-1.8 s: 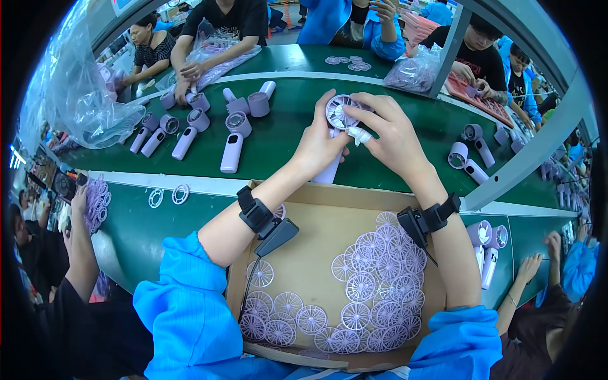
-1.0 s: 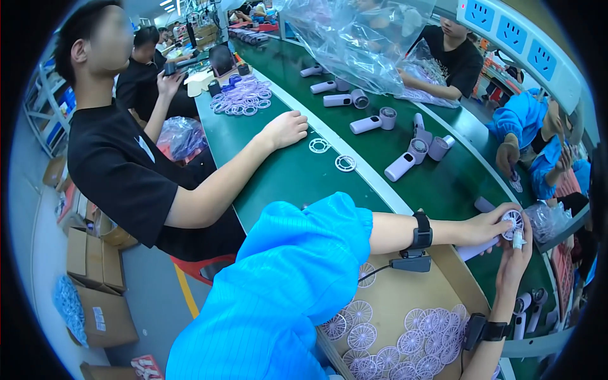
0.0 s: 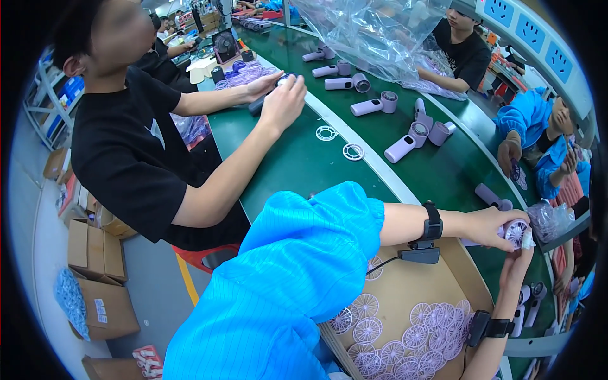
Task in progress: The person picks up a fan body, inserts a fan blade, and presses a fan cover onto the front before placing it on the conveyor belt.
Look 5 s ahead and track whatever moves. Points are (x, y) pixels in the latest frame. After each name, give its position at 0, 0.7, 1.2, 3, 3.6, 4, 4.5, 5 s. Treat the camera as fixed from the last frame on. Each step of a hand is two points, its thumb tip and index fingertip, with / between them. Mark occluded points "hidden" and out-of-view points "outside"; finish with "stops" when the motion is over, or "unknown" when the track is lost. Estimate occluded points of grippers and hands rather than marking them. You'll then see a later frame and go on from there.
lilac handheld fan: (498, 237) (502, 244) (469, 247) (483, 230) stops
lilac round fan cover: (516, 233) (509, 244) (486, 254) (491, 241) (490, 235) (490, 229) stops
lilac handheld fan: (492, 198) (492, 198) (503, 206) (481, 185) (481, 185) (472, 172) (476, 169) (486, 173)
blue round fan cover: hidden hidden hidden (413, 170) (496, 229) (497, 233) (499, 241) (509, 221)
left hand: (509, 252)/(524, 222) (500, 253)/(516, 226) (504, 227)/(498, 209) (409, 175)/(404, 198) (492, 233)/(480, 244) (481, 165)/(482, 168) (488, 175)/(489, 180) (481, 176)/(480, 182)
right hand: (527, 234)/(521, 224) (517, 237)/(515, 228) (490, 248)/(488, 246) (488, 242)/(494, 226) (502, 227)/(500, 221) (504, 232)/(504, 227) (508, 234)/(505, 230) (517, 213)/(510, 210)

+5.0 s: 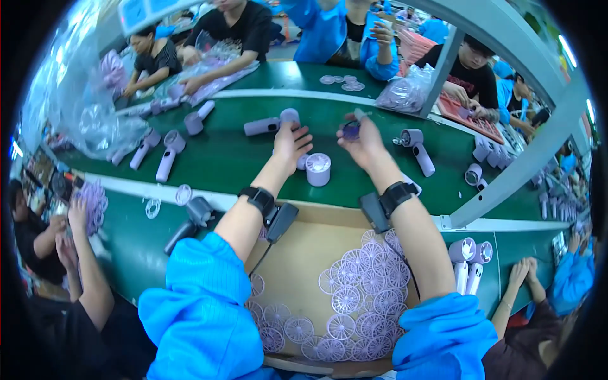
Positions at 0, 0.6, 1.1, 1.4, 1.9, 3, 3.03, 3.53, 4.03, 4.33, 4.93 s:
lilac handheld fan: (410, 183) (410, 183) (373, 168) (370, 169) (366, 175) (366, 175) (366, 175) (342, 168) (339, 168) (350, 164) (322, 168)
lilac handheld fan: (274, 123) (226, 125) stops
stack of blue fan covers: hidden hidden hidden hidden (317, 127) (316, 139) (317, 139) (292, 145) (292, 137) (297, 128) (300, 128)
left hand: (289, 122)/(298, 125) (302, 120)/(309, 126) (311, 118)/(313, 115) (295, 112)/(306, 121) (319, 126)/(322, 127) (316, 126)/(332, 125) (317, 125)/(333, 125) (281, 122)/(286, 130) (284, 116)/(296, 121) (286, 110)/(301, 112) (286, 109)/(294, 116)
right hand: (352, 116)/(343, 121) (363, 134)/(373, 132) (369, 180)/(372, 173) (364, 178)/(367, 171) (356, 131)/(363, 136) (323, 129)/(325, 125) (325, 129)/(327, 124) (336, 155)/(339, 141) (338, 173)/(341, 162) (350, 168)/(350, 154) (361, 163)/(360, 162)

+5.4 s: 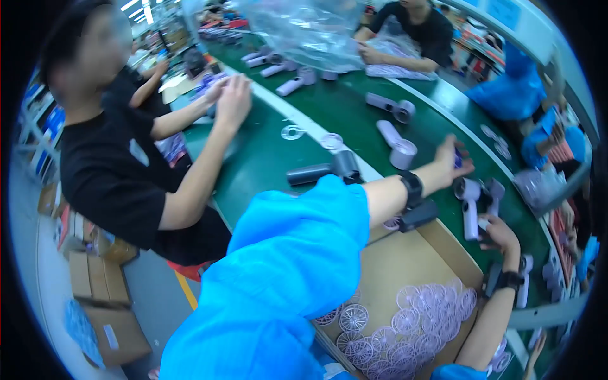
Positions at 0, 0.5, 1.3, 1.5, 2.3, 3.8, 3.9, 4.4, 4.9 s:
lilac handheld fan: (469, 205) (469, 205) (469, 205) (469, 205) (469, 205) (467, 202) (463, 203) (464, 195) (467, 172)
lilac round fan cover: hidden hidden hidden hidden hidden hidden hidden (466, 278) (489, 181)
stack of blue fan covers: (457, 157) (452, 155) (451, 164) (445, 168) (301, 165) (299, 177) stops
left hand: (452, 134)/(460, 144) (451, 130)/(462, 143) (450, 138)/(457, 152) (447, 147)/(451, 157) (300, 174)/(303, 163) (486, 199)/(481, 200) (482, 199)/(477, 199) (483, 194)/(469, 162) (489, 179)/(471, 126)
right hand: (480, 221)/(476, 218) (474, 222)/(468, 219) (471, 221)/(465, 217) (468, 219)/(462, 216) (464, 213)/(460, 212) (455, 302)/(448, 292) (459, 306)/(454, 292) (473, 278)/(466, 272) (492, 183)/(492, 173)

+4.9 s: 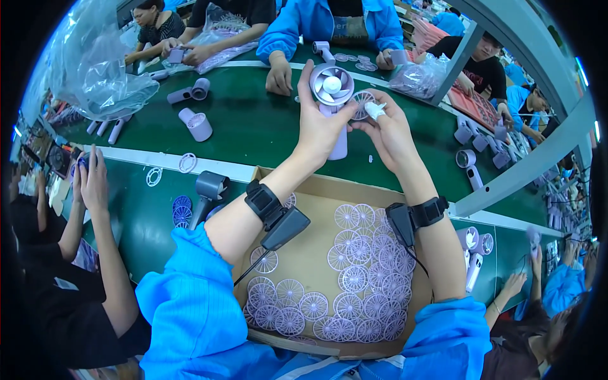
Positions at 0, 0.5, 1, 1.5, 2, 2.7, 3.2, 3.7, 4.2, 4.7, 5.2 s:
lilac handheld fan: (333, 110) (331, 110) (336, 120) (346, 124) (346, 127) (349, 130) (354, 134) (357, 135) (347, 129) (312, 101) (312, 101)
lilac round fan cover: (362, 105) (364, 109) (357, 105) (362, 102) (360, 101) (359, 104) (367, 109) (374, 117) (362, 106) hidden hidden
left hand: (357, 105)/(313, 65) (355, 105)/(311, 64) (353, 116)/(321, 76) (362, 127)/(343, 77) (359, 125)/(341, 77) (351, 109)/(351, 89) (360, 113)/(365, 90) (366, 115)/(372, 88) (359, 117)/(350, 89) (252, 118)/(254, 111) (184, 209)/(180, 196)
right hand: (366, 106)/(361, 96) (365, 107)/(359, 93) (348, 119)/(356, 94) (355, 120)/(363, 97) (356, 121)/(359, 99) (363, 107)/(359, 87) (383, 100)/(372, 89) (376, 103)/(370, 96) (367, 107)/(361, 89) (315, 176)/(300, 161) (304, 193)/(286, 186)

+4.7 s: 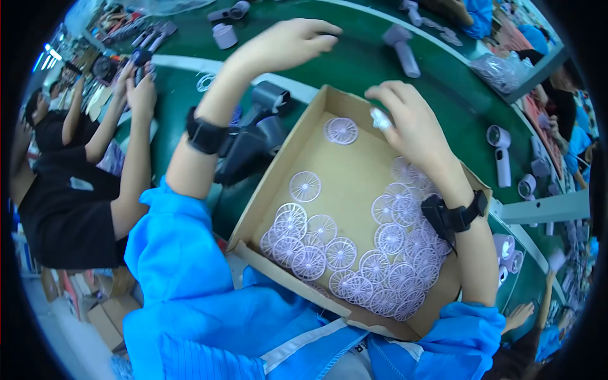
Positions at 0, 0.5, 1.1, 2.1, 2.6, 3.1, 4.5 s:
dark gray handheld fan: (258, 108) (258, 108) (258, 108) (391, 55) (375, 55) (395, 93) (393, 97)
blue round fan cover: hidden (231, 120) (335, 120) (430, 67) (422, 62) (410, 67) (409, 68)
left hand: (332, 40)/(335, 37) (232, 121)/(231, 107) (333, 118)/(345, 88) (414, 71)/outside (404, 67)/outside (405, 91)/(389, 29) (407, 95)/(399, 35)
right hand: (384, 117)/(374, 97) (367, 132)/(351, 118) (351, 113)/(344, 97) (440, 71)/(447, 55) (416, 85)/(422, 57) (409, 95)/(413, 59) (410, 95)/(408, 66)

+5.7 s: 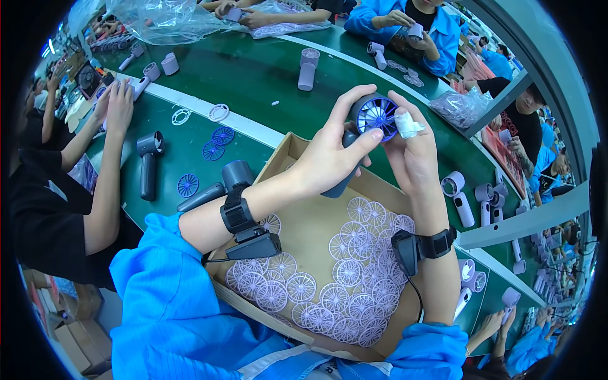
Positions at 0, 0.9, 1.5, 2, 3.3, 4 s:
dark gray handheld fan: (356, 141) (350, 144) (338, 129) stops
dark gray handheld fan: (220, 186) (220, 186) (220, 186) (241, 134) (360, 110) (352, 118)
blue round fan cover: hidden hidden hidden hidden (327, 109) (376, 118)
left hand: (379, 134)/(368, 89) (377, 133)/(369, 97) (229, 125)/(243, 112) (253, 145)/(235, 96) (313, 118)/(329, 100) (371, 130)/(364, 120)
right hand: (395, 110)/(384, 92) (388, 109)/(378, 95) (348, 142)/(341, 128) (326, 166)/(318, 155) (335, 147)/(339, 110) (380, 115)/(365, 110)

